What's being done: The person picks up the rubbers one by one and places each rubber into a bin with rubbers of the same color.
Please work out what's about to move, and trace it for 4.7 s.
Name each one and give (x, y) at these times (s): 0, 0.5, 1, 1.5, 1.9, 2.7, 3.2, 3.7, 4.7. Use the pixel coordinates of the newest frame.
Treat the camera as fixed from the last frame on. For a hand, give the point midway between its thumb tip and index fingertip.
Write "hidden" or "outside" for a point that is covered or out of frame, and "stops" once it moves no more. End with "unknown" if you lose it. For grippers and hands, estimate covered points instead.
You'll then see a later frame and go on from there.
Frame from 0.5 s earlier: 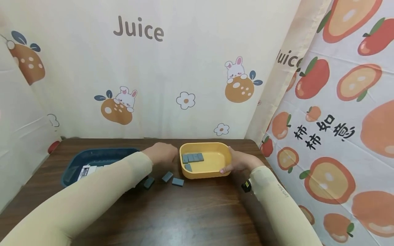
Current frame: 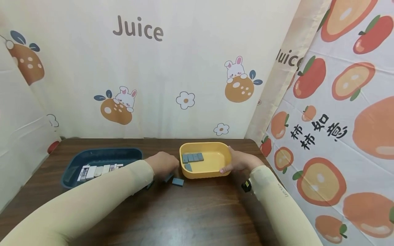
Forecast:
grey-blue rubber: (168, 178) (174, 165) (179, 153) (194, 157) hidden hidden (191, 164) stops
left hand: (171, 178) (168, 177) (179, 159) (191, 160) (194, 164) (194, 166) (186, 158) (167, 165) (148, 175)

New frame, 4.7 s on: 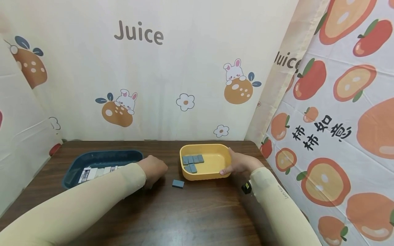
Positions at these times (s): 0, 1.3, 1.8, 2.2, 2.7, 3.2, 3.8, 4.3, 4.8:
grey-blue rubber: (178, 184) (178, 184) (178, 184) (178, 184) (178, 184) hidden hidden (186, 158) (206, 163)
left hand: (151, 184) (199, 169) (199, 171) (198, 169) (178, 168) (182, 189) (178, 187) (184, 164) (203, 167)

